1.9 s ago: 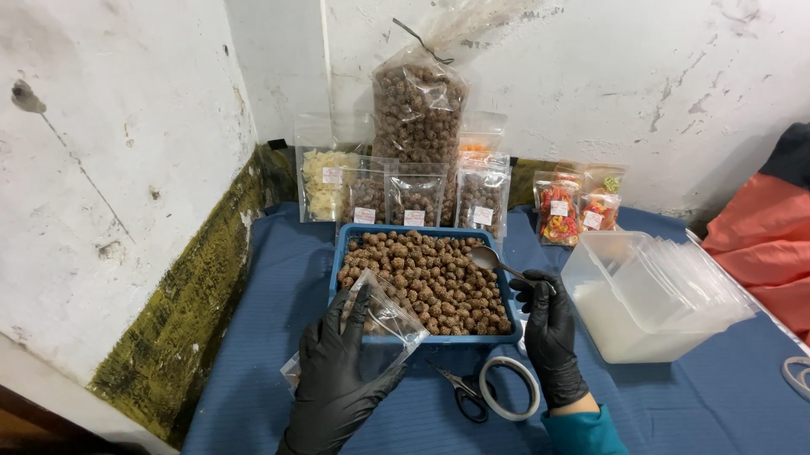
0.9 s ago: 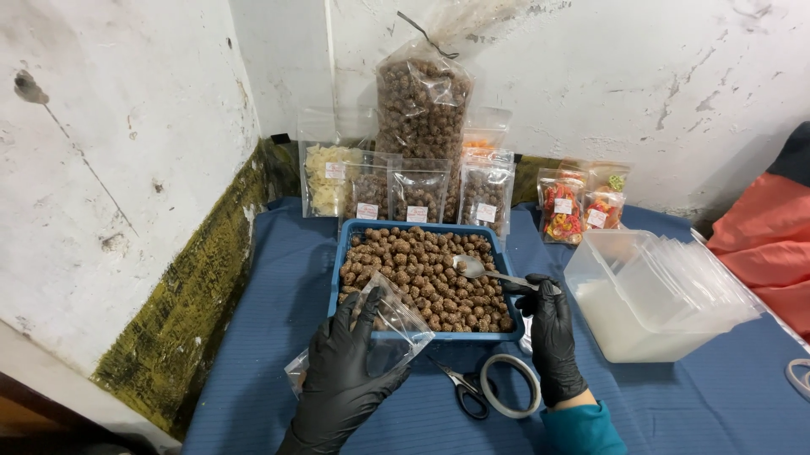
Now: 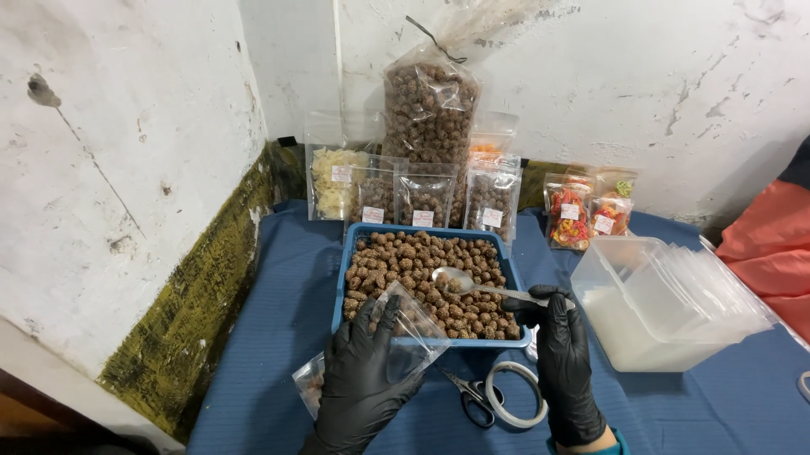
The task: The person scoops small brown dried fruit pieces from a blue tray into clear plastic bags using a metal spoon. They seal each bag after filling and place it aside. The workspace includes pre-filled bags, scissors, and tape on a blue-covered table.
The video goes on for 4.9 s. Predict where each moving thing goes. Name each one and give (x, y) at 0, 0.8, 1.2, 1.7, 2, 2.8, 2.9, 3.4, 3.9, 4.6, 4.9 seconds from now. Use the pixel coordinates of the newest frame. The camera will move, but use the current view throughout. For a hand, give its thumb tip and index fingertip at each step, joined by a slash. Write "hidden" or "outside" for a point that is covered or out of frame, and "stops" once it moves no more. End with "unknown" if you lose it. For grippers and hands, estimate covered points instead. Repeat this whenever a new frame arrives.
metal spoon: (491, 289) (513, 289) (504, 290) (491, 289) (495, 288) (515, 295) (535, 300) (520, 325) (505, 303) (515, 297) (504, 292)
right hand: (558, 300)/(532, 296) (555, 294)/(535, 290) (556, 292)/(535, 292) (542, 293)/(523, 292) (555, 292)/(530, 292) (565, 310)/(545, 302) (578, 303)/(563, 301) (569, 295)/(554, 308) (554, 296)/(538, 299) (551, 298)/(535, 297) (548, 295)/(529, 293)

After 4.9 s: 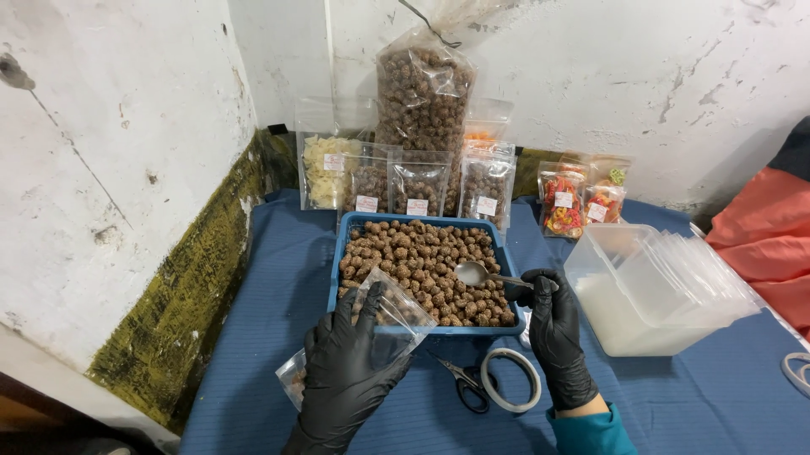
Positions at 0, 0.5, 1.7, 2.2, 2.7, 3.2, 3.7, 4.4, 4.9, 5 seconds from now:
metal spoon: (499, 278) (483, 277) (481, 278) (486, 274) (461, 304) (462, 313) (451, 311) (480, 280) (418, 323) (416, 321)
clear plastic zip pouch: (368, 336) (370, 337) (370, 336) (372, 337) (374, 339) (329, 326) (328, 325) (328, 327) (306, 325) (307, 324)
left hand: (414, 345)/(377, 281) (418, 349)/(381, 284) (416, 344)/(383, 282) (420, 342)/(385, 279) (424, 346)/(388, 281) (375, 332)/(325, 269) (371, 331)/(324, 269) (373, 332)/(327, 270) (352, 328)/(301, 266) (355, 330)/(302, 266)
right hand: (542, 281)/(524, 279) (536, 281)/(515, 281) (533, 279)/(512, 282) (547, 280)/(524, 278) (525, 306)/(499, 304) (537, 279)/(511, 292) (518, 285)/(495, 295) (554, 277)/(528, 282) (487, 305)/(460, 315) (483, 306)/(459, 315)

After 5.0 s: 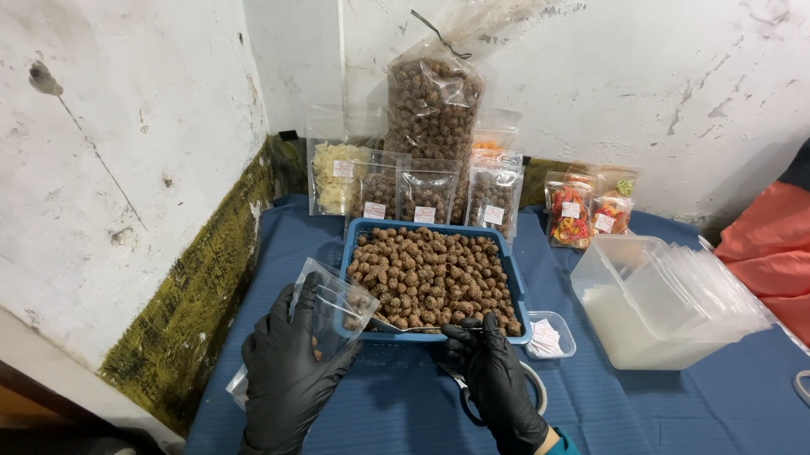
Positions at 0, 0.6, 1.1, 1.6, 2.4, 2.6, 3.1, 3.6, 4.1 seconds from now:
metal spoon: (423, 329) (434, 307) (464, 293) (507, 292) (517, 289) (508, 289) (512, 284) (492, 293) (521, 285)
clear plastic zip pouch: (315, 330) (323, 331) (332, 333) (354, 336) (371, 345) (371, 343) (376, 345) stops
left hand: (363, 337)/(311, 272) (368, 341)/(319, 276) (379, 339)/(331, 275) (402, 344)/(360, 284) (418, 351)/(381, 290) (418, 352)/(382, 290) (423, 352)/(391, 290) stops
right hand: (490, 316)/(466, 324) (508, 309)/(486, 306) (537, 298)/(509, 297) (547, 298)/(538, 297) (563, 290)/(547, 282) (554, 288)/(536, 280) (579, 287)/(556, 284) (551, 305)/(540, 297) (551, 288)/(542, 287)

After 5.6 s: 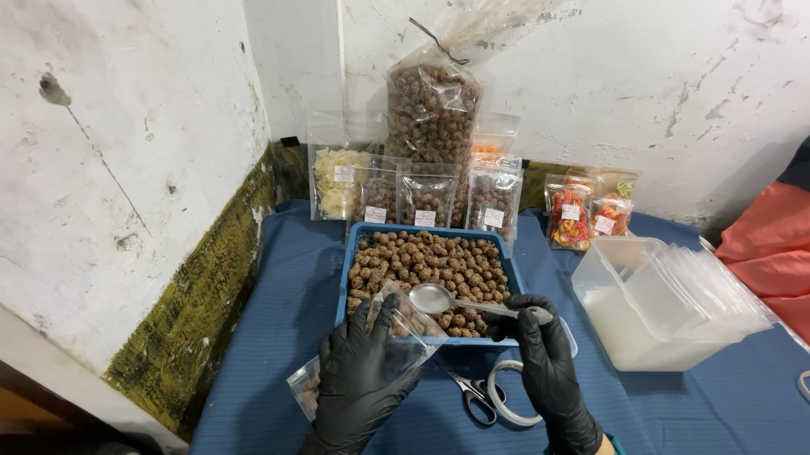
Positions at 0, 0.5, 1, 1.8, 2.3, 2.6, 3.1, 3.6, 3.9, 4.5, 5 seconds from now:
metal spoon: (471, 305) (523, 283) (505, 286) (496, 282) (492, 282) (495, 280) (477, 302) (503, 326) (496, 331) (504, 275) (520, 281)
right hand: (526, 314)/(507, 307) (553, 291)/(542, 284) (547, 291)/(532, 288) (539, 294)/(524, 288) (543, 290)/(522, 286) (554, 293)/(533, 285) (538, 316)/(513, 305) (546, 342)/(529, 335) (523, 346)/(510, 336) (545, 299)/(529, 291) (561, 287)/(545, 282)

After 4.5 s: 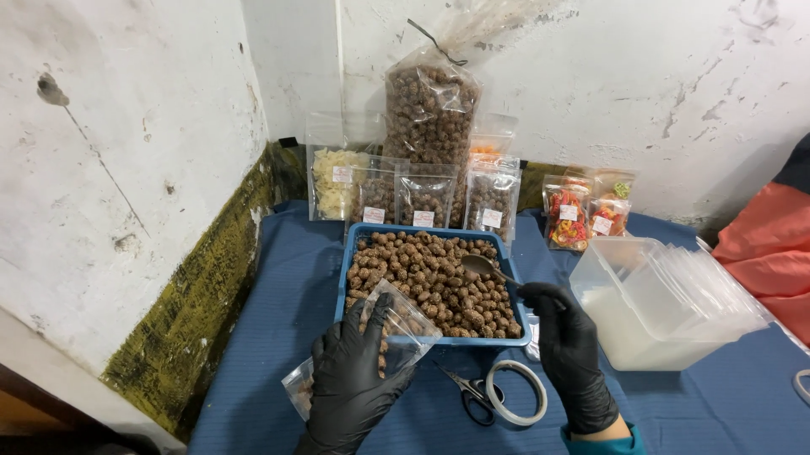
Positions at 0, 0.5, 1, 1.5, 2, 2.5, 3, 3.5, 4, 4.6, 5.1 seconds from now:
metal spoon: (501, 274) (521, 279) (511, 279) (505, 279) (489, 293) (506, 284) (513, 281) (505, 283) (506, 280) (482, 299) (499, 297)
clear plastic zip pouch: (373, 349) (374, 348) (374, 347) (375, 348) (378, 348) (378, 350) (378, 349) (379, 350) (380, 349) (380, 349) (394, 332)
left hand: (422, 355)/(388, 295) (420, 354)/(388, 295) (419, 355)/(388, 297) (422, 358)/(389, 296) (425, 357)/(391, 294) (428, 362)/(393, 297) (429, 361)/(392, 295) (424, 357)/(392, 294) (426, 355)/(392, 294) (426, 351)/(394, 293) (433, 355)/(352, 285)
right hand: (542, 299)/(525, 291) (558, 287)/(542, 282) (558, 287)/(540, 283) (557, 288)/(538, 284) (552, 300)/(529, 292) (563, 301)/(540, 292) (547, 290)/(532, 287) (555, 288)/(534, 286) (565, 288)/(541, 282) (549, 305)/(523, 297) (526, 326)/(523, 316)

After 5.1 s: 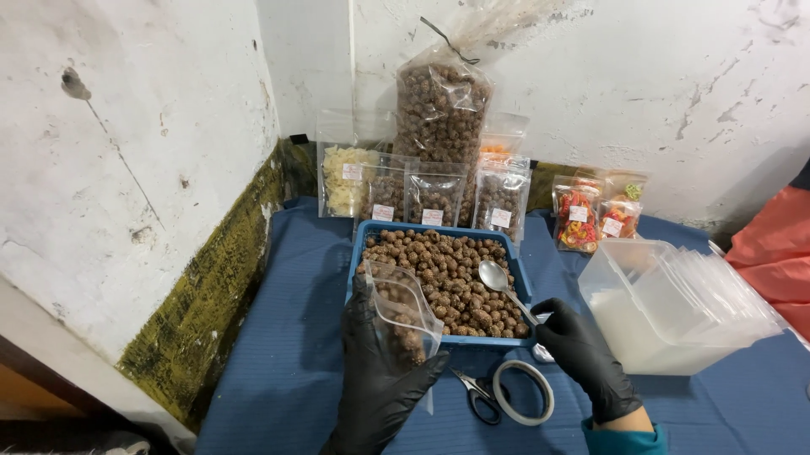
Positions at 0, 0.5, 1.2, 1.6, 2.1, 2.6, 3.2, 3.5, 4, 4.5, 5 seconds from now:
metal spoon: (511, 296) (532, 314) (532, 314) (532, 314) (532, 314) (532, 314) (532, 314) (532, 314) (532, 314) (532, 314) (522, 304)
clear plastic zip pouch: (402, 329) (430, 338) (428, 338) (475, 315) (466, 320) (446, 338) (429, 350) (426, 353) (422, 344) (415, 338) (388, 339)
left hand: (441, 352)/(362, 281) (470, 362)/(394, 286) (377, 334)/(345, 275) (450, 363)/(444, 322) (450, 357)/(440, 315) (437, 357)/(429, 334) (427, 341)/(412, 304) (415, 329)/(411, 301) (429, 333)/(359, 274) (458, 359)/(402, 285) (432, 345)/(394, 284)
right hand: (534, 326)/(531, 316) (488, 369)/(485, 341) (469, 348)/(453, 337) (529, 323)/(523, 310) (462, 368)/(450, 338) (455, 370)/(444, 339) (447, 378)/(441, 344) (446, 373)/(434, 343) (429, 373)/(422, 345) (410, 402)/(409, 378) (525, 337)/(533, 306)

